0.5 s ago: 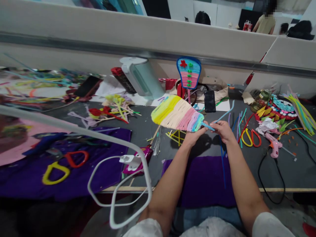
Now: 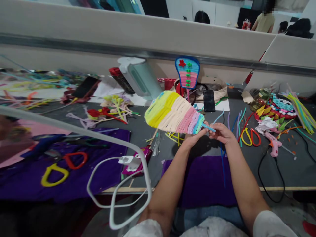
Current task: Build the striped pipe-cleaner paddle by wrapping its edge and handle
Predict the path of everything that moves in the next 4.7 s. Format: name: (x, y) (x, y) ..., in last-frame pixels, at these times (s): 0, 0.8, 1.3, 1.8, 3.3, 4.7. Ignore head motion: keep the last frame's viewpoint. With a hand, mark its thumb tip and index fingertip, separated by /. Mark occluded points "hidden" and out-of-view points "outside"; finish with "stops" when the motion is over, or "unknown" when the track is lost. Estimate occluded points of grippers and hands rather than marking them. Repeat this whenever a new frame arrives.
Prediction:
striped pipe-cleaner paddle: (174, 113) (167, 125) (173, 115) (176, 113) (176, 109) (175, 121)
light blue pipe cleaner: (218, 118) (227, 147) (222, 150) (222, 118) (209, 118) (206, 128)
left hand: (209, 129)/(209, 128) (200, 121)/(198, 119) (204, 126)/(203, 124) (206, 129)/(205, 126) (199, 124)/(198, 122) (202, 129)/(196, 123)
right hand: (209, 127)/(210, 129) (203, 125)/(201, 126) (207, 125)/(203, 126) (208, 126)/(210, 129) (204, 128)/(204, 127) (204, 128)/(204, 128)

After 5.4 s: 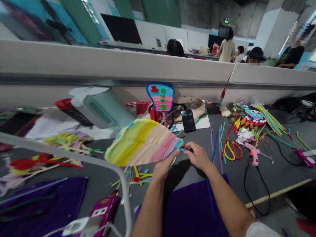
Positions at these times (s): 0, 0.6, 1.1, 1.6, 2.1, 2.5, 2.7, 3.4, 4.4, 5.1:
striped pipe-cleaner paddle: (144, 144) (151, 146) (151, 142) (154, 142) (157, 144) (159, 139) (160, 137) (190, 120) (191, 120) (185, 118)
light blue pipe cleaner: (185, 150) (181, 157) (178, 170) (196, 131) (204, 131) (200, 130) (199, 131) (218, 138) (218, 135) (215, 137)
left hand: (179, 150)/(174, 146) (179, 146)/(177, 146) (180, 148)/(180, 146) (181, 149)/(179, 145) (184, 151)/(181, 146) (183, 153)/(180, 145) (182, 153)/(181, 146) (191, 154)/(189, 153) (193, 152)/(193, 151) (192, 151)/(192, 153)
right hand: (185, 152)/(184, 150) (185, 152)/(180, 151) (186, 154)/(182, 154) (186, 150)/(188, 151) (187, 151)/(191, 150) (186, 156)/(187, 152) (184, 156)/(185, 152) (189, 148)/(191, 147) (192, 146)/(193, 144) (191, 146)/(194, 144)

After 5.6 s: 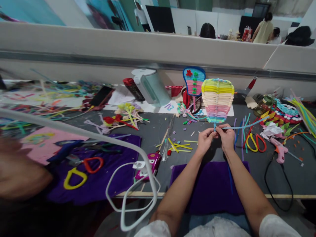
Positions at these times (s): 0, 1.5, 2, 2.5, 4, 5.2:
striped pipe-cleaner paddle: (217, 101) (210, 107) (210, 99) (199, 102) (203, 105) (215, 101)

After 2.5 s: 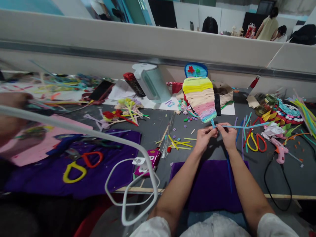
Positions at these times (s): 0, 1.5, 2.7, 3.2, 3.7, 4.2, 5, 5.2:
striped pipe-cleaner paddle: (201, 99) (205, 103) (217, 99) (210, 100) (206, 100) (206, 99) (208, 100) (211, 100)
light blue pipe cleaner: (244, 127) (244, 126) (245, 124) (245, 128) (242, 127) (241, 123) (239, 119) (240, 120)

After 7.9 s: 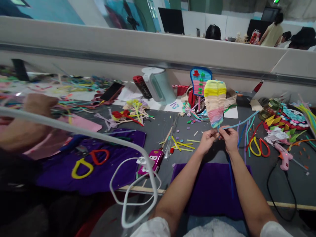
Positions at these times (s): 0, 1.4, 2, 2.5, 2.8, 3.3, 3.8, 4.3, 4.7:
striped pipe-cleaner paddle: (215, 103) (217, 104) (216, 104) (217, 104) (219, 104) (226, 105) (227, 105) (226, 103) (220, 102)

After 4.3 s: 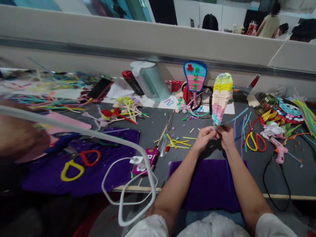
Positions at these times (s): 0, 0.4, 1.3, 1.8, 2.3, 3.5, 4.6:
striped pipe-cleaner paddle: (221, 99) (215, 98) (217, 104) (219, 102) (217, 102) (217, 102) (213, 103)
light blue pipe cleaner: (235, 118) (235, 119) (237, 116) (233, 117) (229, 118) stops

